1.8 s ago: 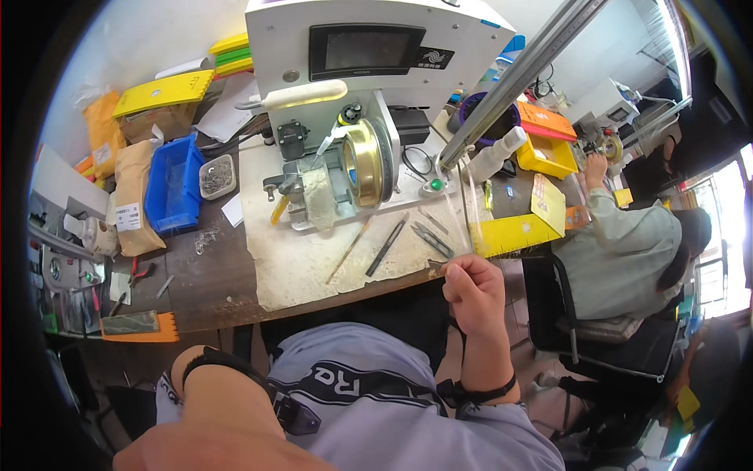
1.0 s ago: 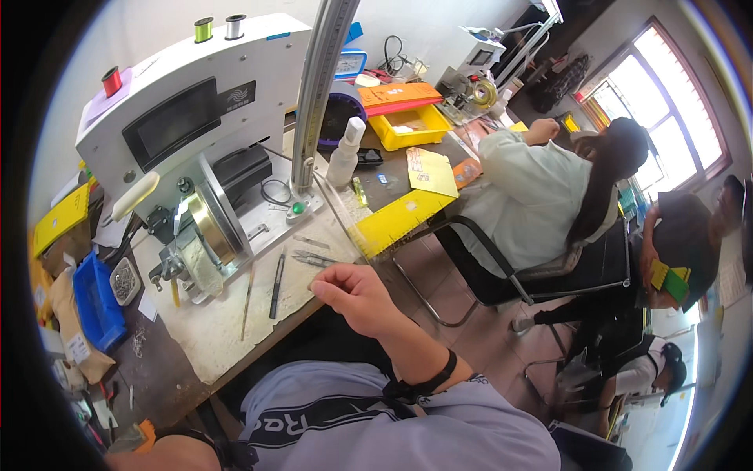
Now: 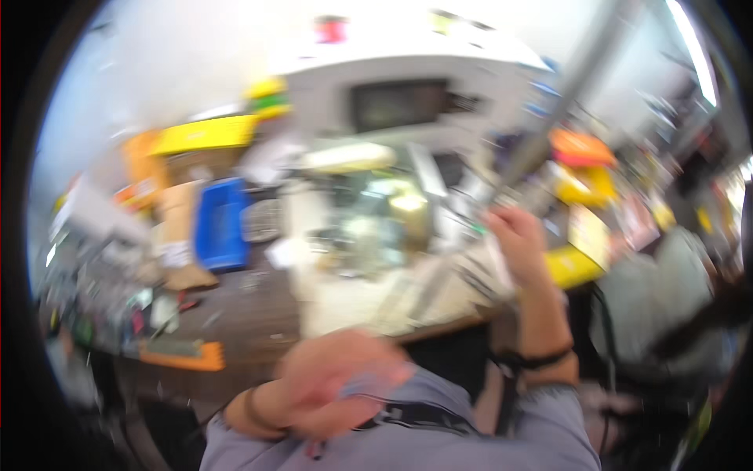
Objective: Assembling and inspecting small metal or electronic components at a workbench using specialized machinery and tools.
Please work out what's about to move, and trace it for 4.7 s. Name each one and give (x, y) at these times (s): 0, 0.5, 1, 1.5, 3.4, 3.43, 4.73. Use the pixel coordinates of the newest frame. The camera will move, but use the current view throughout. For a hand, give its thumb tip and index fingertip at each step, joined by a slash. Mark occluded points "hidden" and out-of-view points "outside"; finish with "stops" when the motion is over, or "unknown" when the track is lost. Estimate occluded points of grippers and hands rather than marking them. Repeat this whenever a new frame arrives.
left hand: (374, 395)/(387, 388) (411, 277)/(410, 260) (400, 245)/(394, 227) (403, 232)/(402, 223) (292, 257)/(290, 262) (295, 255)/(293, 260) (321, 244)/(320, 250)
right hand: (487, 219)/(485, 223) (477, 216)/(478, 221) (429, 225)/(424, 224) (424, 223)/(418, 216) (517, 203)/(516, 207) (521, 203)/(519, 207) (530, 199)/(527, 206)

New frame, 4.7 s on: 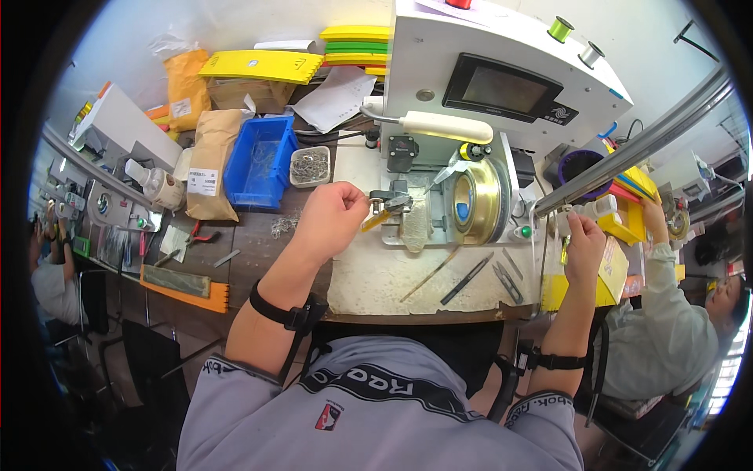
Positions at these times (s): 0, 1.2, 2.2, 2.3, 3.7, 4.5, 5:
left hand: (364, 203)/(361, 209) (386, 186)/(401, 179) (403, 227)/(405, 226) (404, 228)/(406, 227) (405, 230)/(401, 229) (415, 237)/(417, 231) (425, 238)/(428, 235)
right hand: (573, 213)/(568, 219) (530, 250)/(539, 239) (426, 209)/(414, 210) (425, 210)/(415, 211) (432, 211)/(419, 211) (421, 279)/(422, 276) (441, 288)/(444, 285)

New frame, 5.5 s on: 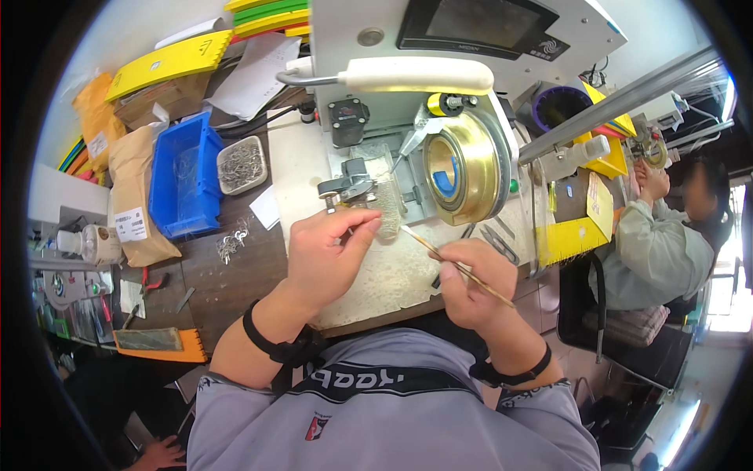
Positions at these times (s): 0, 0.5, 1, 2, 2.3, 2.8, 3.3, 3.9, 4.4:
thin wooden brush: (456, 266) (421, 241) (428, 263) (444, 278) (385, 282) stops
metal thread snips: (499, 244) (499, 244) (499, 244) (499, 244) (499, 244) (491, 240) (512, 238) (522, 240) (522, 239)
left hand: (374, 225)/(374, 213) (354, 224)/(365, 214) (353, 229)/(365, 212) (356, 223)/(363, 216) (351, 221)/(357, 216) (351, 225)/(359, 216) (365, 236)/(371, 225) (322, 188)/(321, 193) (316, 197)/(315, 203)
right hand: (444, 264)/(444, 253) (409, 232)/(410, 213) (420, 262)/(418, 247) (435, 275)/(433, 256) (418, 284)/(418, 267) (491, 254)/(496, 242) (506, 244)/(509, 238) (513, 242)/(523, 226) (511, 242)/(522, 228)

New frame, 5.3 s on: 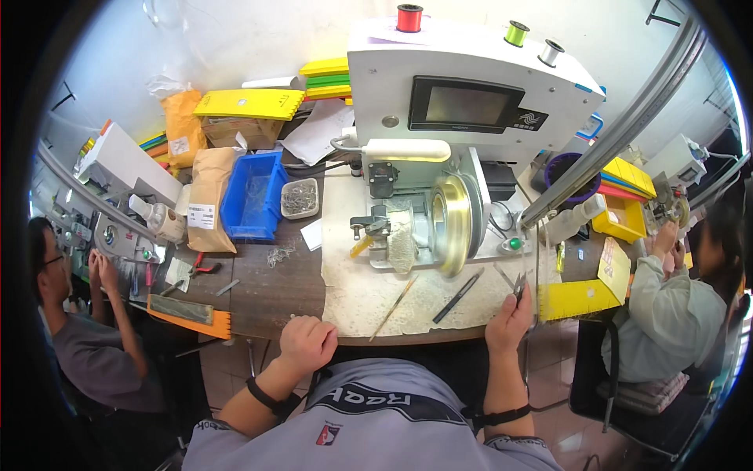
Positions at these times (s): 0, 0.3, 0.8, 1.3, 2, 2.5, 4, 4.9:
metal thread snips: (519, 288) (518, 290) (519, 290) (518, 291) (518, 292) (519, 297) (411, 248) (437, 292)
left hand: (333, 331)/(330, 331) (336, 329)/(335, 331) (337, 326)/(335, 328) (336, 329)/(335, 329) (336, 329)/(334, 328) (290, 255)/(291, 255) (383, 237)/(383, 235) (216, 282)/(211, 279)
right hand: (511, 296)/(522, 280) (510, 298)/(524, 282) (511, 297)/(523, 281) (511, 298)/(523, 283) (510, 298)/(522, 283) (513, 301)/(523, 285) (407, 264)/(422, 241) (437, 306)/(448, 280)

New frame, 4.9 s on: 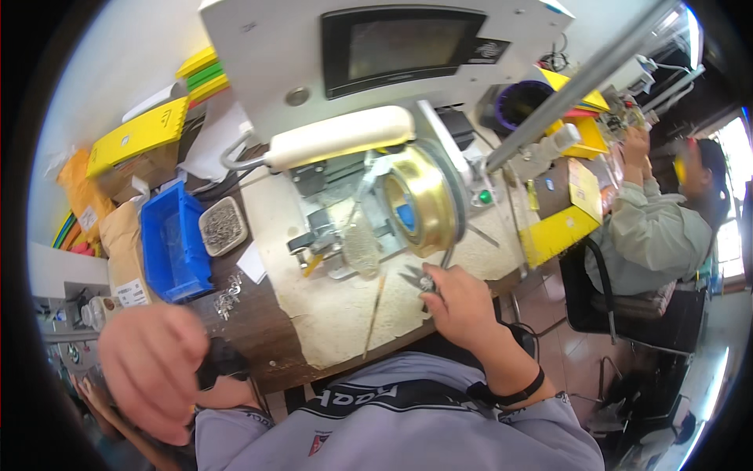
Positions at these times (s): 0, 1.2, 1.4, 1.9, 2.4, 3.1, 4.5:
metal thread snips: (421, 283) (481, 263) stops
small fishing hook with clear line: hidden hidden hidden (348, 232) (354, 226) hidden (391, 292)
left hand: (185, 417)/(178, 408) (316, 246)/(319, 263) (301, 245)/(294, 259) (335, 237)/(329, 232) (345, 235)/(340, 230) (357, 258)/(356, 255) (385, 303)/(385, 298)
right hand: (425, 295)/(428, 265) (362, 220)/(354, 222) (361, 220)/(358, 225) (358, 219)/(356, 224) (358, 219)/(354, 229) (370, 237)/(369, 244) (590, 288)/(570, 252)

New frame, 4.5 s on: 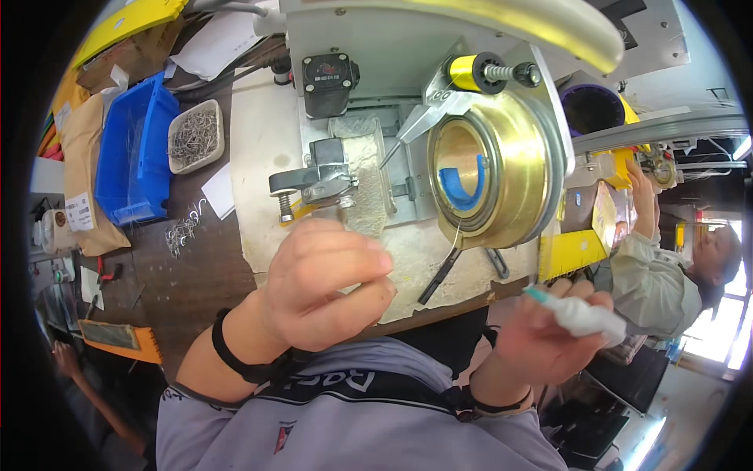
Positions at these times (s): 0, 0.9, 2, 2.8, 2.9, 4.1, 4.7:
small white glue bottle with teal nozzle: (582, 317) (518, 332) (517, 334) (516, 332) (517, 332) (523, 336) (512, 330)
small fishing hook with clear line: (394, 278) (403, 276) (406, 273) stops
left hand: (380, 288)/(386, 287) (383, 278)/(386, 284) (383, 274)/(392, 280) (383, 271)/(394, 277) (383, 271)/(394, 277) (389, 277)/(395, 273) (390, 279)/(394, 274)
right hand: (617, 334)/(605, 285) (518, 352)/(534, 307) (513, 351)/(532, 304) (511, 351)/(530, 305) (511, 349)/(529, 304) (524, 356)/(530, 310) (510, 358)/(518, 306)

